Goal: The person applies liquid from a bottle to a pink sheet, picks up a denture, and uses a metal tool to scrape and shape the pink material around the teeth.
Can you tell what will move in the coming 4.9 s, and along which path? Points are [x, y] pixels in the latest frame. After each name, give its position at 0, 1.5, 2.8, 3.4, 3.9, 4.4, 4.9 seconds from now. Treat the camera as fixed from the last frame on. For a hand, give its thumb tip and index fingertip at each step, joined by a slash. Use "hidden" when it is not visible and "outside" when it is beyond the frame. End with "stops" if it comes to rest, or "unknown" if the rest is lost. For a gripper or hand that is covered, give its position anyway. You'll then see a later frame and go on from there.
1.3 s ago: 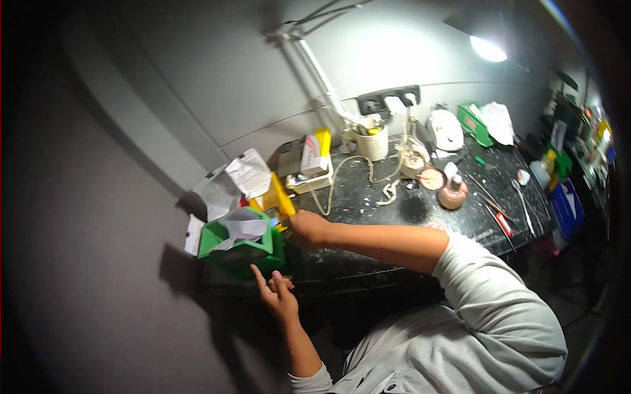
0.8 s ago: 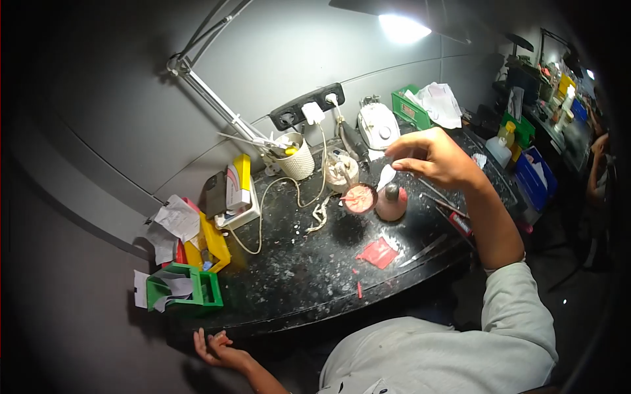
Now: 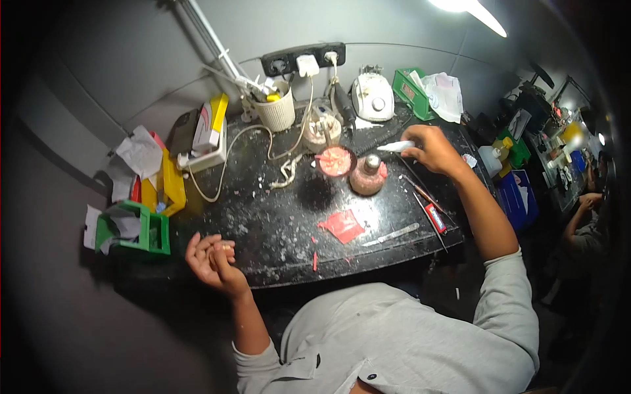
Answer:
small white squeeze bottle: [396, 147] [374, 219] [353, 216] [393, 203] [424, 183] [403, 192] [393, 201]
dark cup of pink wax: [334, 163] [334, 163] [334, 163] [334, 163] [329, 148] [300, 128] [299, 129]
left hand: [214, 242]/[197, 228] [224, 237]/[208, 224] [225, 236]/[213, 223] [244, 227]/[236, 217] [331, 162]/[314, 143] [298, 145]/[286, 132] [320, 171]/[315, 163]
right hand: [405, 152]/[407, 141] [390, 220]/[383, 210] [377, 221]/[356, 211] [402, 205]/[398, 193] [427, 186]/[416, 173] [401, 198]/[404, 183] [399, 206]/[396, 196]

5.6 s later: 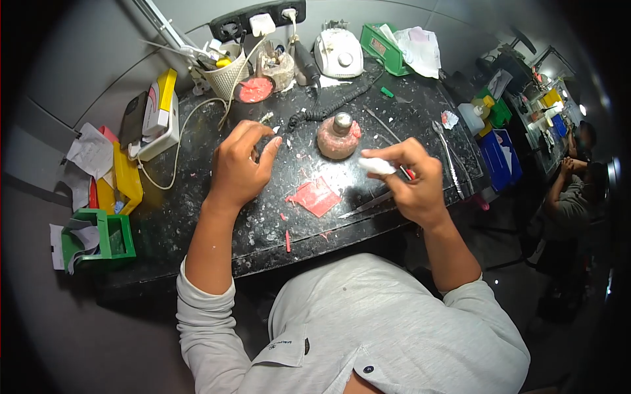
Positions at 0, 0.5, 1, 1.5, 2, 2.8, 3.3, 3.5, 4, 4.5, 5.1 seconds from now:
small white squeeze bottle: [378, 165] [363, 165] [351, 189] [349, 190] [341, 194] [349, 187] [362, 164] stops
round wax-covered spirit lamp: [338, 137] [338, 137] [338, 137] [338, 137] [338, 137] [338, 137] [338, 137] [338, 137] [338, 137] [304, 127] [278, 116]
left hand: [276, 139]/[270, 132] [266, 133]/[261, 129] [262, 133]/[257, 129] [263, 135]/[256, 131] [264, 137]/[256, 134] [266, 138]/[258, 135] [265, 137]/[258, 133] [265, 137]/[259, 133] [263, 139]/[256, 135] [243, 133]/[241, 128] [250, 136]/[247, 130]
right hand: [376, 169]/[369, 155] [364, 176]/[366, 160] [367, 192]/[355, 179] [369, 190]/[354, 178] [370, 190]/[349, 183] [371, 187]/[356, 177] [362, 173]/[364, 160] [361, 174]/[366, 162] [363, 136]/[354, 107] [322, 120]/[305, 99] [367, 82]/[365, 69]

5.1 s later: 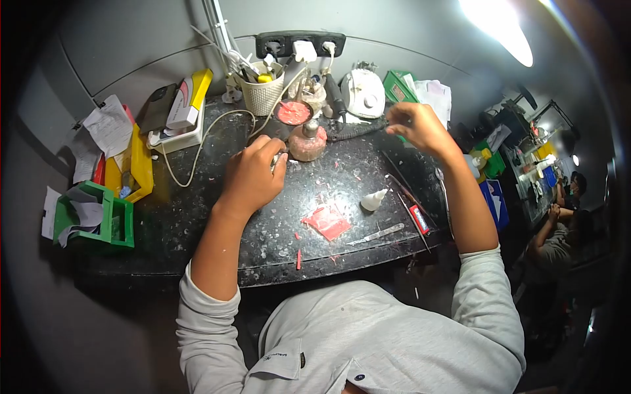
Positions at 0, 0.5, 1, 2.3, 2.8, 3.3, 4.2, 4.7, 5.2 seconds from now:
small white squeeze bottle: [373, 201] [373, 201] [373, 201] [369, 181] [358, 145] stops
pink denture with teeth: hidden hidden hidden hidden hidden hidden [271, 163] [287, 163] [301, 170]
long metal carving tool: [413, 221] [413, 221] hidden hidden hidden hidden [383, 210] [383, 214] [383, 206]
red lighter: [419, 219] [416, 214] [422, 177] stops
wooden-handled wax knife: [404, 191] [404, 191] [406, 168] hidden hidden [405, 167] stops
thin metal spatula: [398, 174] [398, 174] [393, 154] [387, 150] stops
left hand: [283, 154]/[281, 148] [288, 159]/[287, 150] [286, 157]/[284, 149] [296, 166]/[293, 160] [288, 161]/[290, 155] [292, 163]/[291, 156] [298, 157]/[300, 156] [289, 167]/[302, 147] [296, 151]/[308, 151]
right hand: [390, 127]/[390, 114] [414, 224]/[426, 204] [420, 184]/[423, 172] [369, 189]/[370, 174] [358, 156]/[366, 147] [424, 188]/[424, 184] [373, 211]/[376, 206] [369, 216]/[370, 214] unknown

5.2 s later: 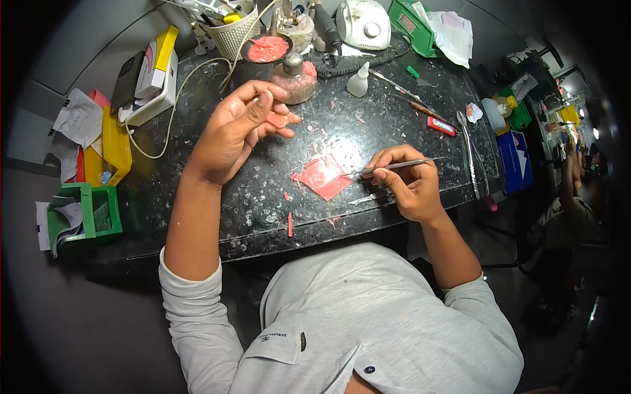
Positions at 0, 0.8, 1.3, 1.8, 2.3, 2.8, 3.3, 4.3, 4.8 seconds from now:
pink denture with teeth: [278, 118] [303, 136] [306, 144] [305, 142] [305, 142] [301, 134] [283, 108] [275, 156] [271, 157]
long metal carving tool: [391, 159] [389, 138] [380, 149] [379, 146] [383, 142] [400, 139] [393, 171] [378, 149] [366, 159]
left hand: [266, 95]/[287, 93] [290, 155]/[323, 98] [285, 163]/[329, 103] [288, 161]/[328, 102] [288, 159]/[329, 103] [288, 149]/[323, 97] [271, 120]/[286, 78] [258, 128]/[305, 107] [260, 128]/[307, 110]

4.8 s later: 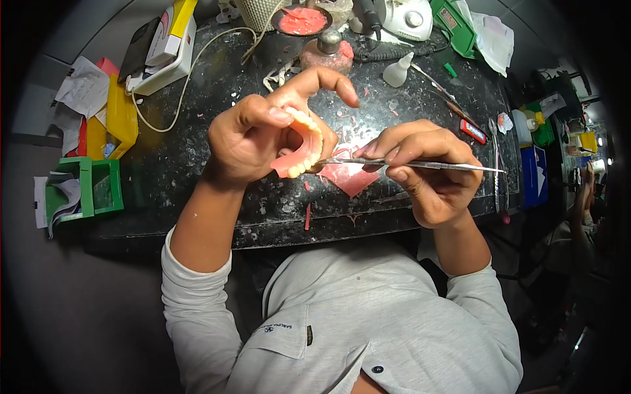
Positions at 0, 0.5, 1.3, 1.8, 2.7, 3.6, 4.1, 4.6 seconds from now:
pink denture with teeth: [302, 146] [303, 146] [296, 119] [307, 110] [321, 122] stops
long metal carving tool: [412, 164] [411, 163] [442, 154] [425, 168] [418, 155] stops
left hand: [294, 111]/[346, 95] [296, 110]/[344, 98] [285, 85]/[319, 94] [293, 62]/[328, 90] [311, 69]/[343, 116] stops
right hand: [383, 166]/[391, 156] [382, 165]/[390, 154] [413, 153]/[416, 146] [405, 168]/[406, 165] [387, 155]/[394, 143] [387, 153]/[394, 140] [389, 149]/[398, 136] [394, 152]/[398, 136]

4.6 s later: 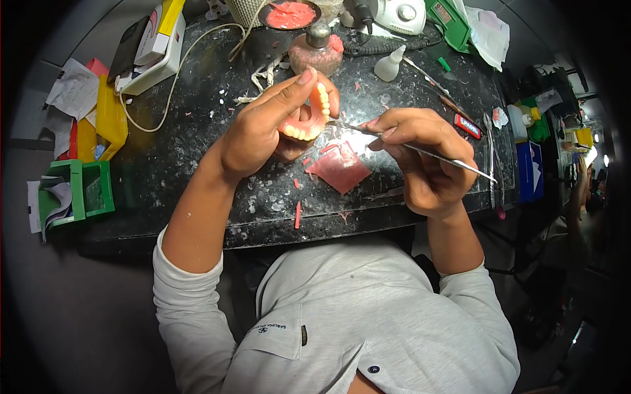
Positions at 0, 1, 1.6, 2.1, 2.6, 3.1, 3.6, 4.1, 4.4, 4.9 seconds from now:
pink denture with teeth: [309, 118] [291, 98] [292, 100] [306, 112] [310, 119] [311, 120] [311, 121] [308, 117] [307, 115] [302, 112]
long metal carving tool: [412, 147] [428, 158] [416, 169] [430, 150] [415, 147] [413, 143] [411, 139] [428, 133] [452, 126] [444, 129]
left hand: [300, 62]/[333, 109] [262, 37]/[312, 94] [263, 39]/[314, 97] [283, 46]/[325, 112] [290, 53]/[324, 119] [290, 52]/[325, 119] [291, 52]/[325, 117] [287, 51]/[324, 118] [284, 45]/[344, 106] [276, 38]/[349, 88]
right hand: [385, 148]/[389, 131] [402, 157]/[406, 154] [390, 169]/[394, 163] [389, 139]/[405, 126] [367, 140]/[384, 125] [366, 140]/[382, 123] [365, 135]/[381, 120] [396, 127]/[408, 115] [439, 120]/[441, 109] [426, 122]/[425, 113]

